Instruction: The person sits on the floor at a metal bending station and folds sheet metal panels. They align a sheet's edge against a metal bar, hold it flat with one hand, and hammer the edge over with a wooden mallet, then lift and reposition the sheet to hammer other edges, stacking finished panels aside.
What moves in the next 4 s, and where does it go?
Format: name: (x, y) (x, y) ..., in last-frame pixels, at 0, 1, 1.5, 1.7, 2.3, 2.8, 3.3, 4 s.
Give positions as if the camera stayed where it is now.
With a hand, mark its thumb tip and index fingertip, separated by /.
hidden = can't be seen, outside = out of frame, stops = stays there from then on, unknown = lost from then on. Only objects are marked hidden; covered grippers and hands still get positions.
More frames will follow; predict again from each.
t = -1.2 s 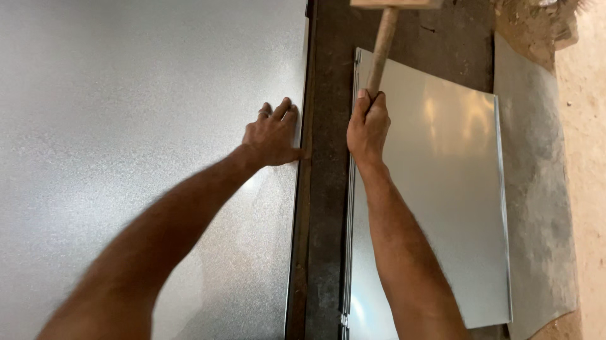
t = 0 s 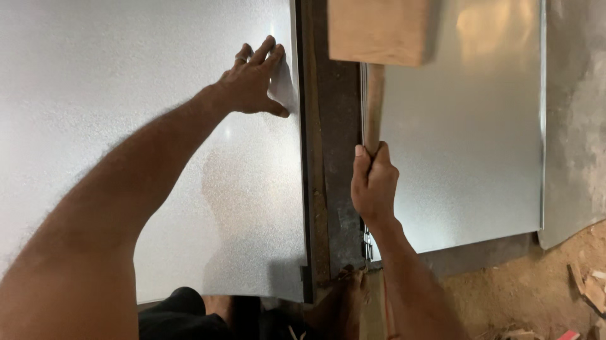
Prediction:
wooden mallet: (377, 52) (409, 219) (339, 290) (432, 273) (484, 109) (336, 42) outside outside
right hand: (355, 151)/(353, 158) (367, 292)/(369, 286) outside/(360, 336) (364, 312)/(373, 309) (380, 196)/(367, 204) (354, 117)/(343, 130) (377, 41)/(359, 62) outside

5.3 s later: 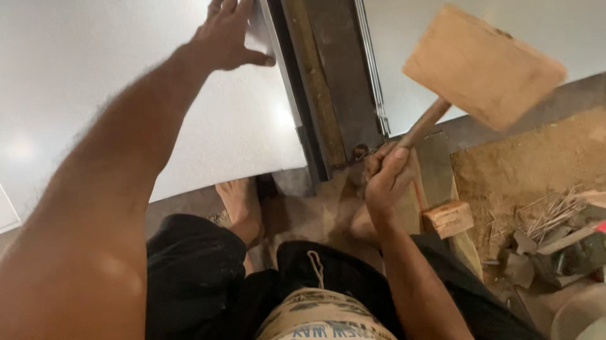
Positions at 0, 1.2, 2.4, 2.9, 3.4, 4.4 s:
wooden mallet: (466, 83) (397, 9) outside outside outside outside
left hand: (273, 70)/outside (267, 70)/outside (272, 80)/outside (271, 83)/outside (272, 85)/(253, 3) (276, 88)/(256, 14)
right hand: (393, 151)/(381, 152) (353, 81)/(344, 103) outside outside outside outside

